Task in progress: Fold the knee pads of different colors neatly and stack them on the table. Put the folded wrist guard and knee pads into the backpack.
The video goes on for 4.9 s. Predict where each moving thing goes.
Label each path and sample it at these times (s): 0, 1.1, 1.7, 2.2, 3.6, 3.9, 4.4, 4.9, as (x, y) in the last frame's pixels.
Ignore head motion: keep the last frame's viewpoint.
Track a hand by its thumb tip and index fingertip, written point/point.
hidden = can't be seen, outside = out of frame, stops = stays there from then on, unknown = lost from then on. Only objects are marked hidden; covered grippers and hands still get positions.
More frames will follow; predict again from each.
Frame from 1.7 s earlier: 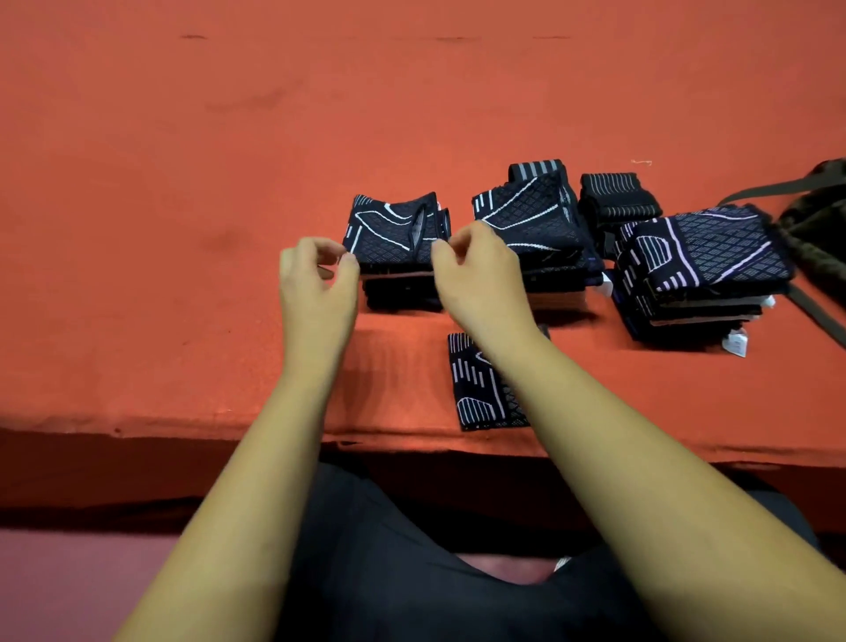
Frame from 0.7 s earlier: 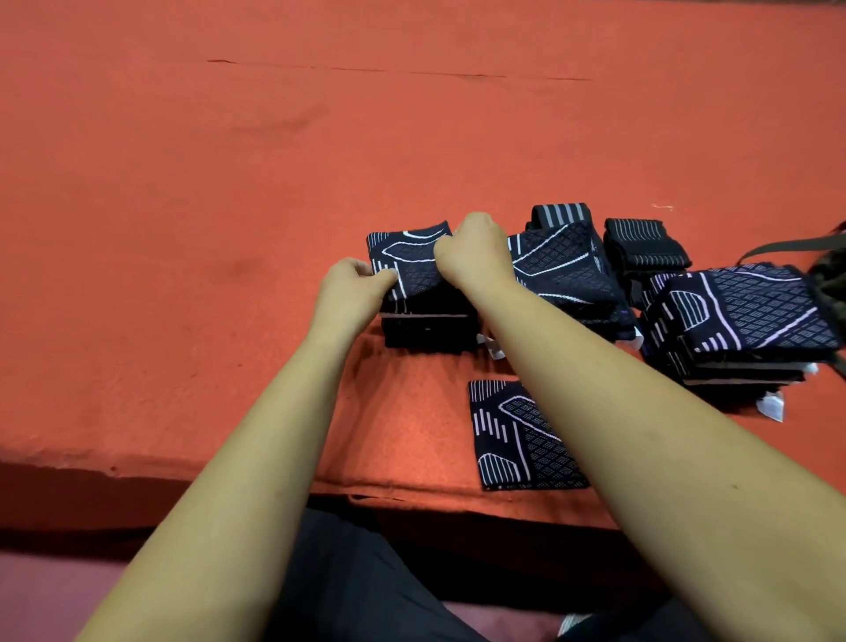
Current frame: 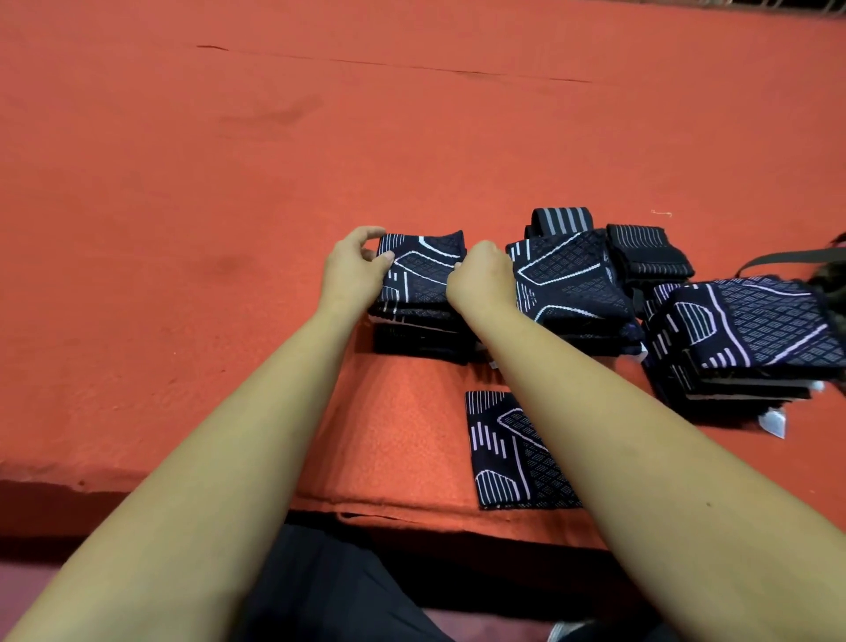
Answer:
black knee pad with pink lines: (521, 451) (537, 457) (422, 329) (419, 272) (403, 273) stops
black wrist guard with wide gray stripes: (562, 222) (562, 222) (562, 222) (562, 222) (562, 222) (567, 230) (553, 216) (641, 144)
left hand: (389, 253)/(385, 230) (474, 405)/(460, 417) (396, 276)/(399, 279) (376, 257)/(371, 251) (540, 191)/(524, 213) (559, 212)/(548, 231) (564, 206)/(549, 228) (634, 149)/(621, 170)
right hand: (465, 269)/(476, 263) (548, 406)/(575, 405) (459, 278)/(477, 288) (469, 251)/(475, 244) (574, 189)/(576, 210) (580, 218)/(576, 242) (569, 197)/(561, 223) (662, 122)/(657, 156)

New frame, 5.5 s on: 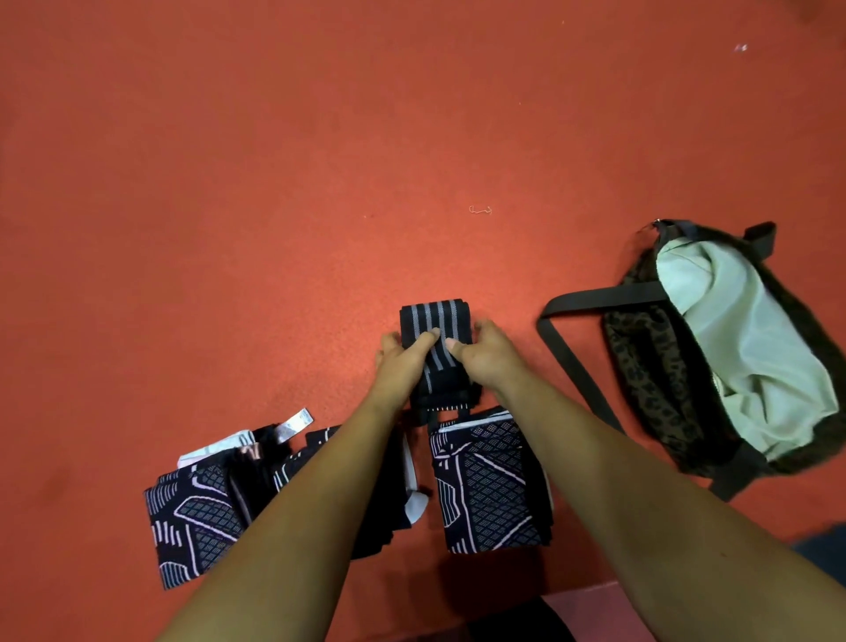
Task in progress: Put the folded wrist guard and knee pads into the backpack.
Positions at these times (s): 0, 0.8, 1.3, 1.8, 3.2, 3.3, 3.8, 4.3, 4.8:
black wrist guard with wide gray stripes: (438, 352) (478, 335) (595, 460) (810, 467) (788, 313) (771, 325) (751, 384) (728, 381) (702, 396)
black wrist guard with thin stripes: (446, 401) (476, 332) (628, 529) outside (824, 333) (808, 344) (781, 396) hidden hidden
olive leopard-print bag: (720, 355) (720, 355) (720, 355) (720, 355) (735, 367) (736, 371) (739, 379) (785, 381) (798, 404)
left hand: (439, 326)/(414, 337) (491, 304)/(455, 281) (622, 381)/(541, 339) outside/(740, 348) (692, 440)/(697, 448) (706, 446)/(697, 452) (649, 370)/(649, 377) (708, 327)/(715, 357) (723, 347)/(695, 331)
right hand: (447, 338)/(457, 330) (503, 313)/(487, 284) (631, 402)/(560, 359) outside/(785, 390) (795, 293)/(771, 308) (776, 303)/(752, 317) (763, 367)/(736, 367) (750, 362)/(715, 365) (723, 380)/(693, 378)

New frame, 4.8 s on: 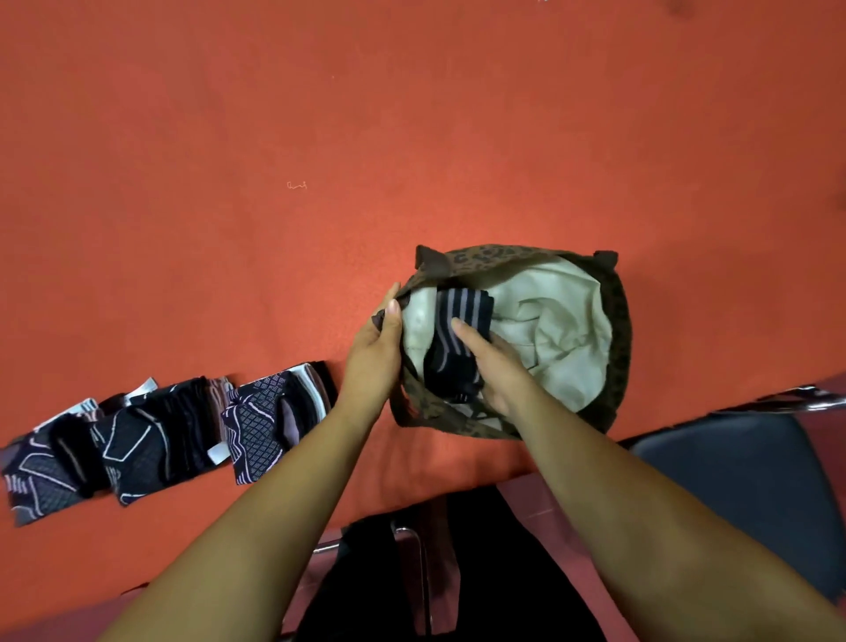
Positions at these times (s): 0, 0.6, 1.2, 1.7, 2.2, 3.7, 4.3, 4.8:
stack of knee pads, purple-lined top: (278, 420) (278, 420) (278, 420) (286, 420) (265, 421) (522, 342) stops
olive leopard-print bag: (509, 342) (503, 344) (503, 343) (503, 343) (503, 343) (495, 340) stops
left hand: (395, 296)/(405, 284) (376, 328)/(365, 325) (248, 407)/(246, 401) (258, 400)/(277, 410) (233, 410)/(265, 402) (471, 361)/(471, 308) (536, 371)/(546, 315) (578, 390)/(583, 337)
right hand: (450, 325)/(446, 326) (465, 327)/(467, 331) (263, 405)/(323, 384) (268, 403)/(310, 406) (239, 405)/(275, 395) (535, 334)/(564, 319) (613, 324)/(623, 331) (624, 336)/(608, 347)

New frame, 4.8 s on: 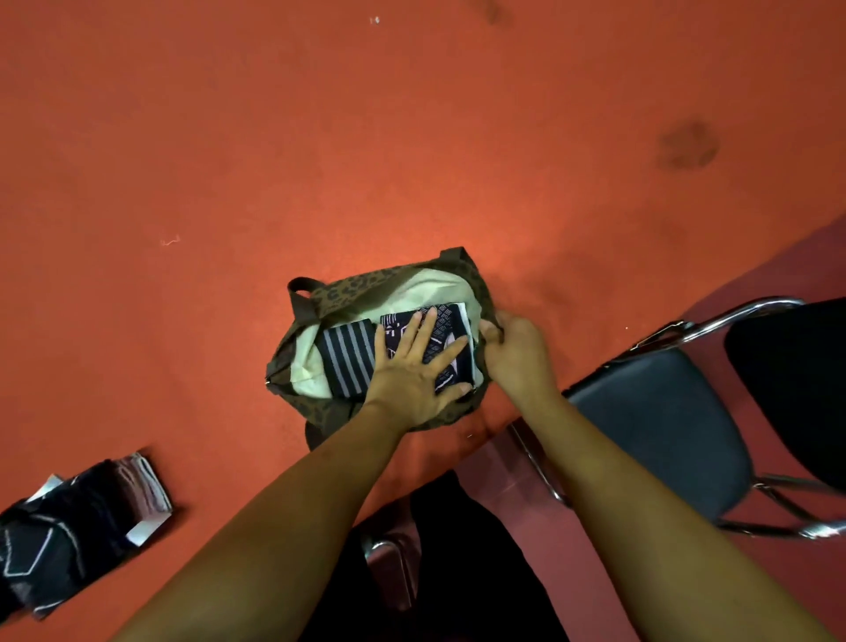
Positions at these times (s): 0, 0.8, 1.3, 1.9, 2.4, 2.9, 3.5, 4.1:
stack of knee pads, white-lined top: (77, 533) (77, 533) (77, 533) (94, 521) (101, 517) (131, 403) (413, 354) (436, 366)
olive leopard-print bag: (386, 347) (389, 356) (412, 344) (412, 344) (412, 344) (412, 344) (412, 344) (404, 352)
left hand: (466, 381)/(463, 331) (382, 353)/(386, 325) outside (20, 539)/(44, 515) (44, 514)/(94, 506) (25, 409)/(105, 386) (381, 336)/(383, 333) (424, 345)/(385, 331)
right hand: (489, 325)/(481, 337) (455, 296)/(469, 277) (81, 473)/(134, 439) (18, 542)/(124, 493) (47, 523)/(79, 522) (61, 416)/(86, 411) (406, 352)/(405, 334) (506, 376)/(534, 368)

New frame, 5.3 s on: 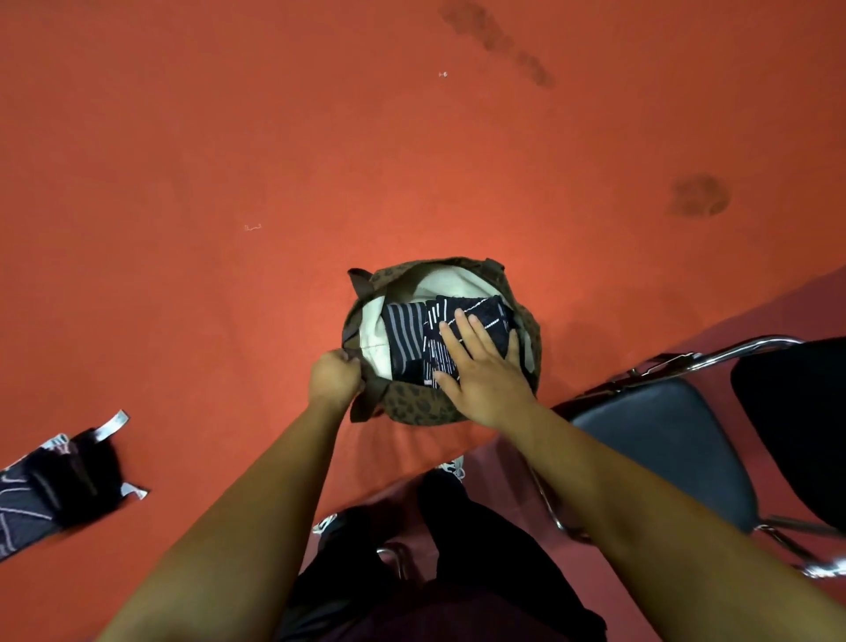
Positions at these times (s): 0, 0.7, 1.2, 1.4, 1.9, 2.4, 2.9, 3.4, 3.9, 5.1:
black knee pad with pink lines: (23, 510) (23, 510) (23, 510) (23, 510) (23, 510) (28, 506) (24, 485) (146, 394) (388, 332) (368, 333)
stack of black knee pads with white tags: (59, 491) (59, 491) (59, 491) (59, 491) (59, 491) (62, 493) (62, 469) (183, 377) (402, 327) (379, 333)
olive leopard-print bag: (442, 342) (433, 342) (462, 339) (462, 339) (462, 339) (462, 339) (462, 339) (462, 339) (443, 347) (438, 348)
left hand: (354, 364)/(357, 375) (297, 314)/(308, 314) (283, 321)/(285, 337) (184, 336)/(191, 357) outside outside/(21, 497) outside/(33, 463) (87, 380)/(150, 368) (323, 331)/(319, 327) (321, 312)/(328, 305)
right hand: (437, 368)/(447, 321) (425, 368)/(426, 340) (382, 342)/(392, 311) (260, 328)/(267, 304) (45, 451)/(58, 452) (3, 507)/(45, 481) (5, 476)/(34, 452) (140, 379)/(183, 340) (390, 313)/(403, 288) (365, 337)/(348, 298)

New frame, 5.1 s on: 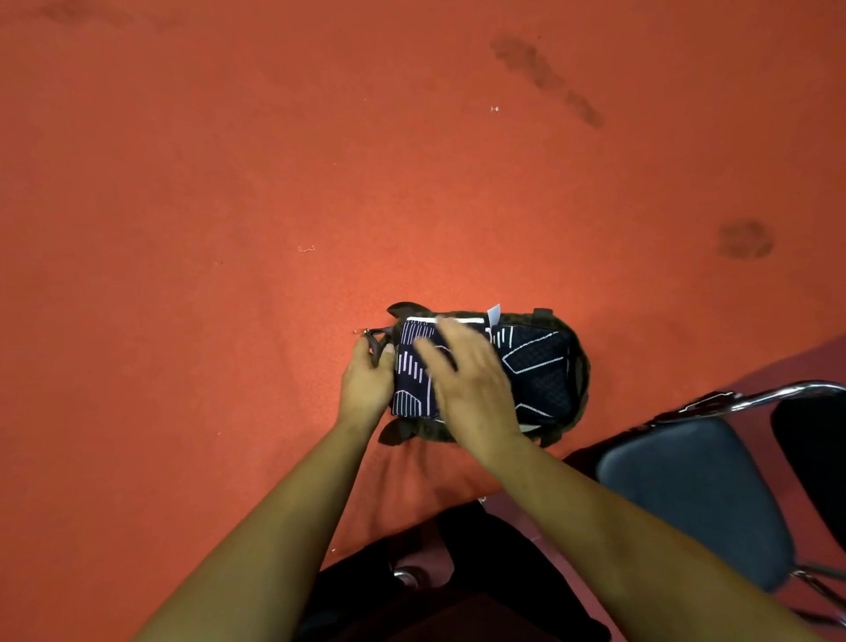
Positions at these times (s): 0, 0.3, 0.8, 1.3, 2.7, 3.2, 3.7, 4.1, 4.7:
black knee pad with pink lines: (443, 371) (449, 370) (445, 365) (446, 378) (441, 373) (456, 362) (485, 369) (639, 449) (831, 533)
stack of black knee pads with white tags: (446, 368) (450, 367) (446, 364) (447, 375) (442, 375) (457, 364) (485, 370) (636, 448) (830, 534)
stack of knee pads, white-lined top: (535, 373) (535, 373) (535, 373) (535, 373) (519, 385) (526, 372) (553, 379) (674, 479) (799, 571)
olive leopard-print bag: (482, 377) (474, 376) (477, 376) (473, 383) (475, 373) (489, 358) (508, 354) (612, 423) (717, 507)
left hand: (390, 344)/(395, 337) (362, 349)/(372, 344) (373, 319)/(382, 319) (382, 325)/(389, 334) (388, 344)/(391, 356) (390, 322)/(391, 338) (429, 309)/(426, 325) (629, 363)/(618, 368) (824, 465)/(829, 474)
right hand: (437, 373)/(425, 335) (424, 403)/(416, 361) (435, 408)/(409, 359) (425, 419)/(401, 369) (586, 394)/(592, 395) (644, 381)/(650, 395) (691, 405)/(701, 437) outside outside

